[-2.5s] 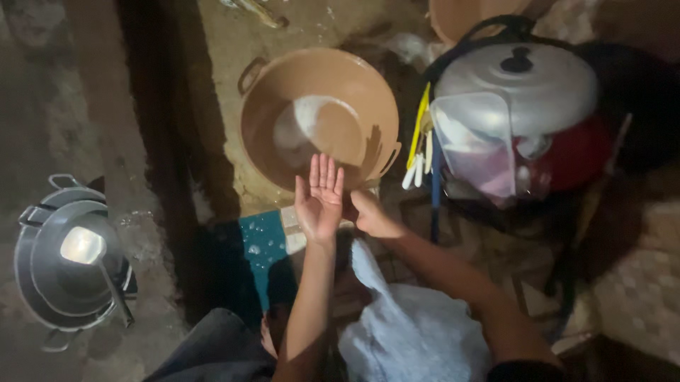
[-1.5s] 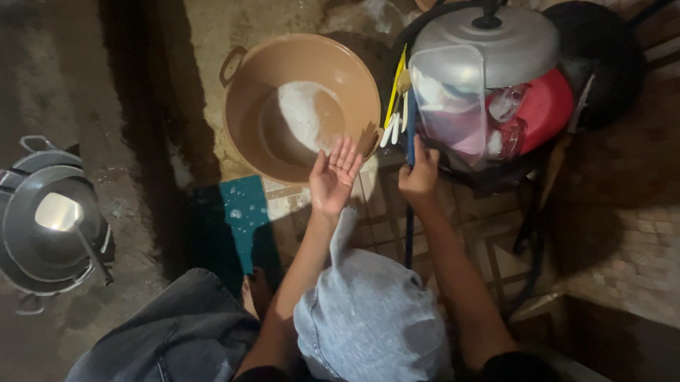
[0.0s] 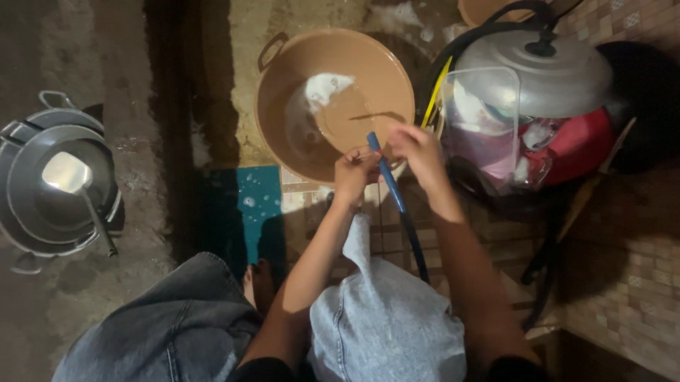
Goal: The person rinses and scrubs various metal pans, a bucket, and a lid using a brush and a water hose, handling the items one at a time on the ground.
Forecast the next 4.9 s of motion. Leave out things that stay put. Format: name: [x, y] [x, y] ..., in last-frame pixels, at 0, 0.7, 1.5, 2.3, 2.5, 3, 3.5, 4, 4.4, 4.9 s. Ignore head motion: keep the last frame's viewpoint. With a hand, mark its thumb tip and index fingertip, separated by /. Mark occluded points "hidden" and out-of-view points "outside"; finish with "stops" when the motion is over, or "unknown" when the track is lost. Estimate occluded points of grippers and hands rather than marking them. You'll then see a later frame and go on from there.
tan plastic basin with handles: [335, 106] [335, 106] [332, 107] [329, 97] [325, 98] [326, 91] [347, 85] [330, 99] [318, 97] [327, 107]
black water hose with blue nozzle: [389, 178] [385, 179] [397, 157] [404, 172] [408, 170] [379, 175] [392, 150] [394, 142] [397, 152] [394, 158]
left hand: [375, 154]/[377, 150] [372, 152]/[375, 155] [363, 182]/[368, 171] [344, 176]/[349, 174] [338, 176]/[340, 177] [343, 167]/[354, 150] [329, 136]/[323, 125] [279, 127]/[282, 124] [259, 133]/[269, 122] [266, 142]/[278, 131]
right hand: [397, 134]/[391, 130] [328, 89]/[335, 103] [391, 161]/[389, 137] [403, 183]/[392, 152] [409, 183]/[402, 151] [383, 187]/[369, 157] [394, 162]/[386, 129] [395, 155]/[389, 124] [399, 164]/[392, 133] [389, 164]/[381, 133]

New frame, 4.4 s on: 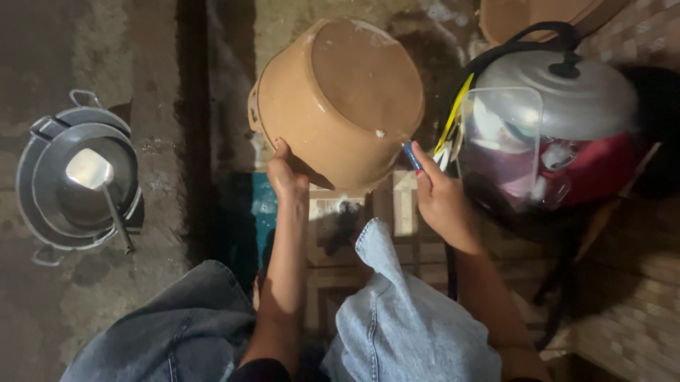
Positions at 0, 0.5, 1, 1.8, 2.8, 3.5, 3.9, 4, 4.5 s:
tan plastic basin with handles: [338, 104] [346, 114] [341, 118] [343, 118] [356, 83] [317, 118] [308, 132] [313, 135] [316, 138]
black water hose with blue nozzle: [415, 161] [412, 168] [416, 177] [406, 180] [372, 179] [360, 198] [372, 215] hidden hidden
left hand: [278, 138]/[288, 127] [284, 146]/[296, 136] [284, 156]/[297, 143] [288, 160]/[302, 148] [322, 114]/[329, 117] [285, 171]/[300, 159] [276, 198]/[292, 178] [282, 205]/[297, 184] [294, 215]/[309, 204]
right hand: [420, 174]/[415, 143] [410, 174]/[404, 142] [405, 170]/[399, 152] [385, 165]/[388, 155] [376, 188]/[363, 156] [368, 201]/[360, 195] [375, 220]/[370, 214] [367, 223]/[361, 218] [350, 213]/[346, 204]

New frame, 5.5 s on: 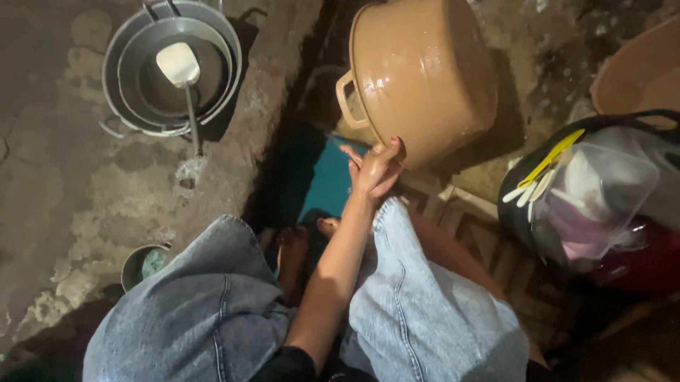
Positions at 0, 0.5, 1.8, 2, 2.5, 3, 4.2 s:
tan plastic basin with handles: [420, 81] [421, 44] [438, 56] [426, 72] [418, 81] [438, 70] [447, 87]
black water hose with blue nozzle: hidden [395, 138] [498, 140] [458, 152] [447, 152] [446, 157] [422, 156]
left hand: [372, 142]/[394, 142] [384, 87]/[388, 87] [419, 141]/[435, 134] [411, 158]/[419, 152] [363, 132]/[359, 129] [380, 140]/[382, 139] [386, 148]/[386, 151]
right hand: [358, 161]/[356, 145] [394, 141]/[397, 128] [493, 147]/[494, 125] [462, 160]/[455, 137] [445, 158]/[439, 135] [449, 162]/[443, 139] [423, 161]/[419, 134]

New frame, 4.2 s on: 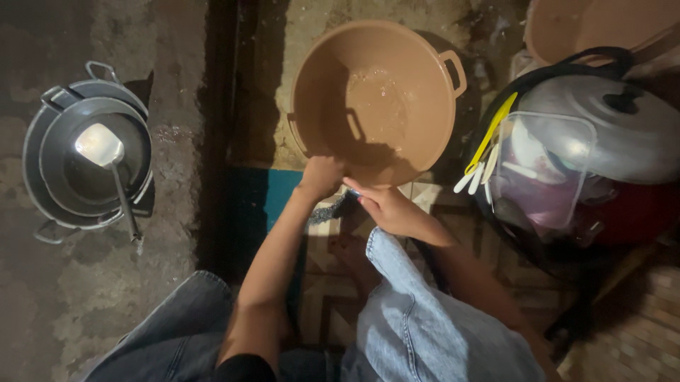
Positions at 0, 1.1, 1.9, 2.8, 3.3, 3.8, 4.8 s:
tan plastic basin with handles: [373, 104] [328, 98] [387, 83] [353, 112] [340, 106] [315, 124] [315, 124]
black water hose with blue nozzle: [357, 195] [434, 168] [462, 167] [602, 203] [621, 217] [611, 208] [646, 212]
clear plastic container: [542, 170] [542, 170] [542, 170] [542, 170] [542, 170] [542, 170] [553, 146]
left hand: [338, 175]/[339, 177] [361, 186]/[360, 177] [346, 134]/[342, 130] [384, 182]/[392, 174] [400, 163]/[406, 147] [437, 179]/[424, 177] [589, 173]/[548, 114]
right hand: [360, 199]/[345, 176] [432, 180]/[430, 145] [459, 178]/[459, 143] [590, 202]/[617, 162] [613, 218]/[639, 184] [602, 218]/[614, 180] [633, 221]/[653, 175]

